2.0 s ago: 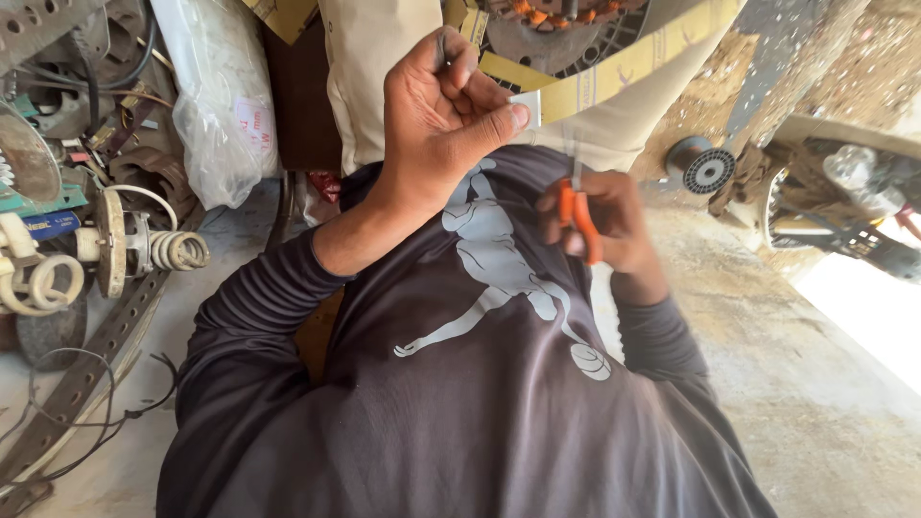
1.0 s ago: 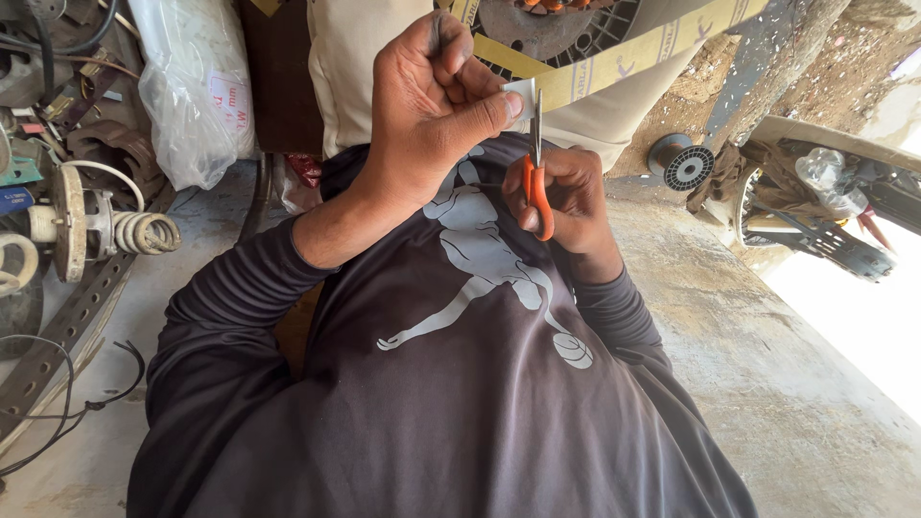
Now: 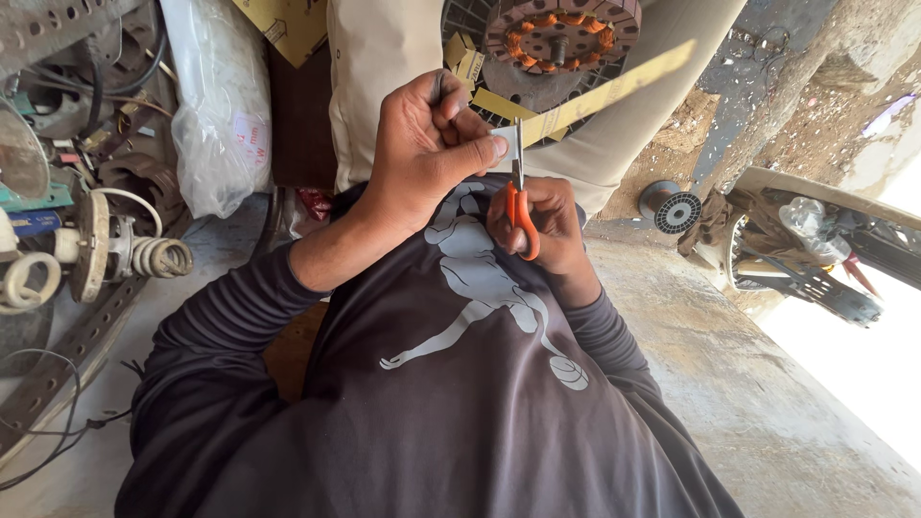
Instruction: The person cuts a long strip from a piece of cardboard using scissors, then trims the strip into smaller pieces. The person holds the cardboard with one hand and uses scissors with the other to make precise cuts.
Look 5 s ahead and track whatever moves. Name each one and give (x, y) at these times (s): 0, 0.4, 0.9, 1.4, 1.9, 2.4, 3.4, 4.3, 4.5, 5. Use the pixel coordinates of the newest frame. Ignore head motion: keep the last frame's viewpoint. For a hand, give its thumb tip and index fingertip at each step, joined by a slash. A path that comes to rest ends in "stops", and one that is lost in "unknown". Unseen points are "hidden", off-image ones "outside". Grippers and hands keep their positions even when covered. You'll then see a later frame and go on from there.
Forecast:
orange-handled scissors: (520, 190) (527, 167) (503, 117) (503, 112) (543, 141) (555, 145) (539, 164) (543, 165) (542, 168) (571, 196)
long yellow printed cardboard strip: (604, 95) (582, 77) (621, 61) (607, 64) (582, 113) (580, 114) (591, 97) (591, 94) (591, 97) (594, 66)
small white card piece: (504, 142) (485, 129) (456, 69) (460, 82) (489, 120) (502, 131) (525, 133) (528, 137) (528, 139) (514, 108)
left hand: (499, 139)/(453, 118) (484, 125)/(453, 108) (457, 76)/(462, 55) (458, 88)/(445, 53) (485, 126)/(477, 93) (506, 131)/(492, 95) (529, 135)/(505, 94) (525, 139)/(509, 96) (523, 141)/(509, 96) (511, 109)/(472, 72)
right hand: (512, 242)/(497, 218) (525, 217)/(511, 208) (528, 128)/(522, 89) (530, 118)/(524, 81) (523, 138)/(551, 108) (523, 142)/(553, 116) (518, 145)/(549, 129) (507, 157)/(549, 133) (508, 159)/(546, 136) (565, 244)/(549, 203)

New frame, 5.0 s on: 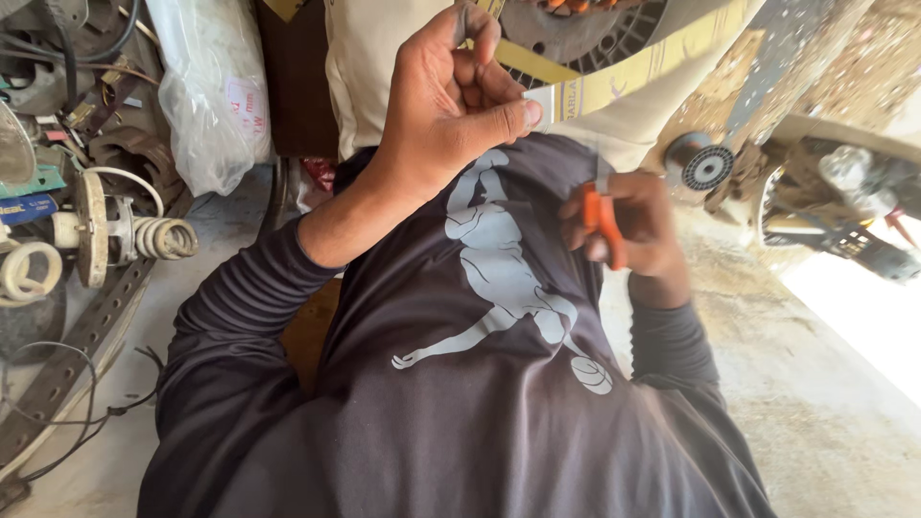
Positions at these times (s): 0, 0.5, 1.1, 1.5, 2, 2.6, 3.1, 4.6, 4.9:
orange-handled scissors: (602, 199) (550, 179) (548, 179) (547, 179) (540, 179) (549, 112) (598, 92) (576, 152) (574, 158)
long yellow printed cardboard strip: (648, 63) (667, 68) (686, 67) (667, 70) (648, 71) (655, 60) (643, 100) (632, 108) (629, 114)
small white card piece: (540, 105) (534, 109) (532, 110) (529, 120) (522, 132) (479, 35) (508, 105) (560, 123) (561, 128)
left hand: (536, 106)/(490, 61) (527, 110)/(482, 70) (529, 108)/(478, 76) (524, 119)/(475, 89) (515, 139)/(472, 104) (478, 41)/(480, 18) (504, 104)/(501, 87) (559, 128)/(549, 107) (561, 130)/(546, 106)
right hand: (593, 254)/(575, 204) (531, 237)/(519, 196) (534, 232)/(527, 203) (538, 237)/(524, 206) (533, 236)/(529, 217) (567, 121)/(561, 82) (574, 113)/(601, 78) (544, 134)/(582, 116) (544, 137)/(578, 121)

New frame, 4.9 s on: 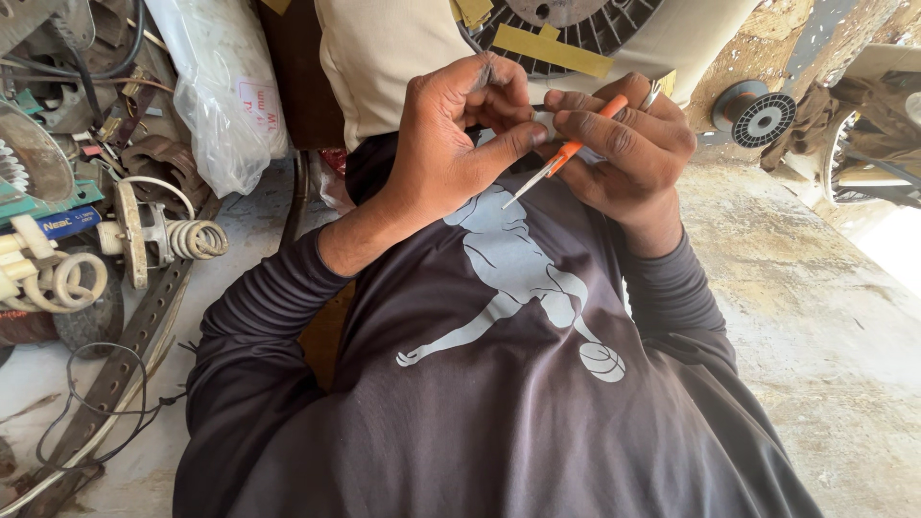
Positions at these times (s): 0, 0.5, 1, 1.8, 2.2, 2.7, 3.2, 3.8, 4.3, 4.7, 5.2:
orange-handled scissors: (563, 155) (557, 162) (563, 159) (567, 165) (742, 204) (537, 170) (538, 169) (534, 164) (625, 97) (570, 47) (579, 109)
long yellow printed cardboard strip: (619, 104) (620, 105) (614, 94) (612, 106) (652, 81) (660, 40) (674, 43) (627, 50) (607, 23) (641, 7) (590, 51)
small white card piece: (545, 125) (542, 126) (540, 123) (538, 128) (532, 117) (508, 100) (509, 101) (510, 111) (475, 51) (495, 62) (517, 73)
left hand: (546, 128)/(526, 103) (543, 127)/(504, 114) (541, 129)/(496, 109) (540, 137)/(497, 107) (528, 115)/(464, 104) (502, 97)/(435, 87) (502, 99)/(439, 91) (502, 108)/(439, 95) (477, 56)/(479, 33) (471, 35)/outside (506, 66)/(478, 18)
right hand: (531, 134)/(562, 116) (529, 140)/(563, 122) (528, 139)/(565, 119) (527, 142)/(562, 127) (795, 227)/(728, 160) (522, 236)/(510, 190) (517, 233)/(517, 197) (528, 224)/(513, 196) (582, 107)/(608, 84) (594, 62)/(594, 20) (579, 65)/(596, 78)

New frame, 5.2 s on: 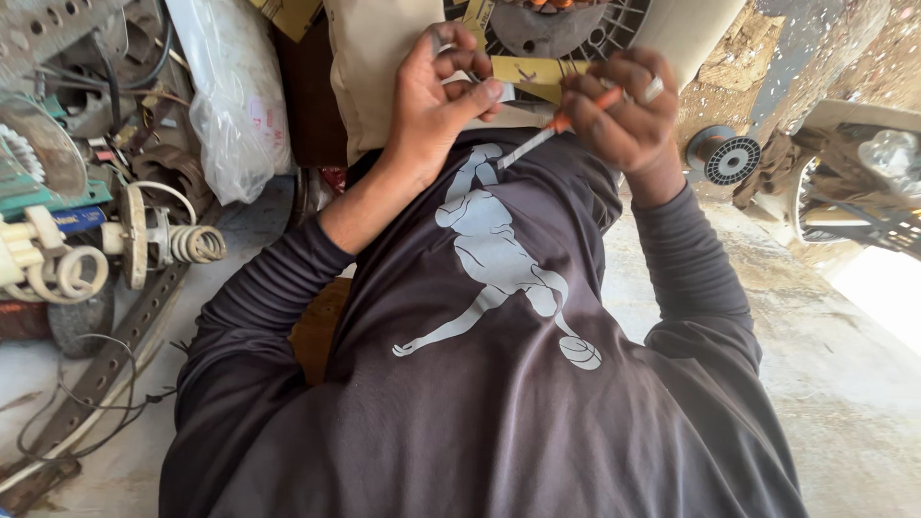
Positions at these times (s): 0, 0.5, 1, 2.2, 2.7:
orange-handled scissors: (560, 124) (556, 162) (529, 157) (542, 156) (540, 153)
long yellow printed cardboard strip: (568, 72) (604, 93) (603, 88) (589, 107) (588, 104)
small white card piece: (505, 92) (502, 99) (519, 112) (531, 119) (529, 112)
left hand: (495, 85)/(472, 44) (500, 95)/(478, 53) (524, 116)/(497, 68) (529, 117)/(506, 60) (531, 110)/(509, 66)
right hand: (560, 86)/(574, 96) (552, 135)/(571, 134) (511, 134)/(545, 122) (523, 122)/(549, 115) (515, 128)/(546, 116)

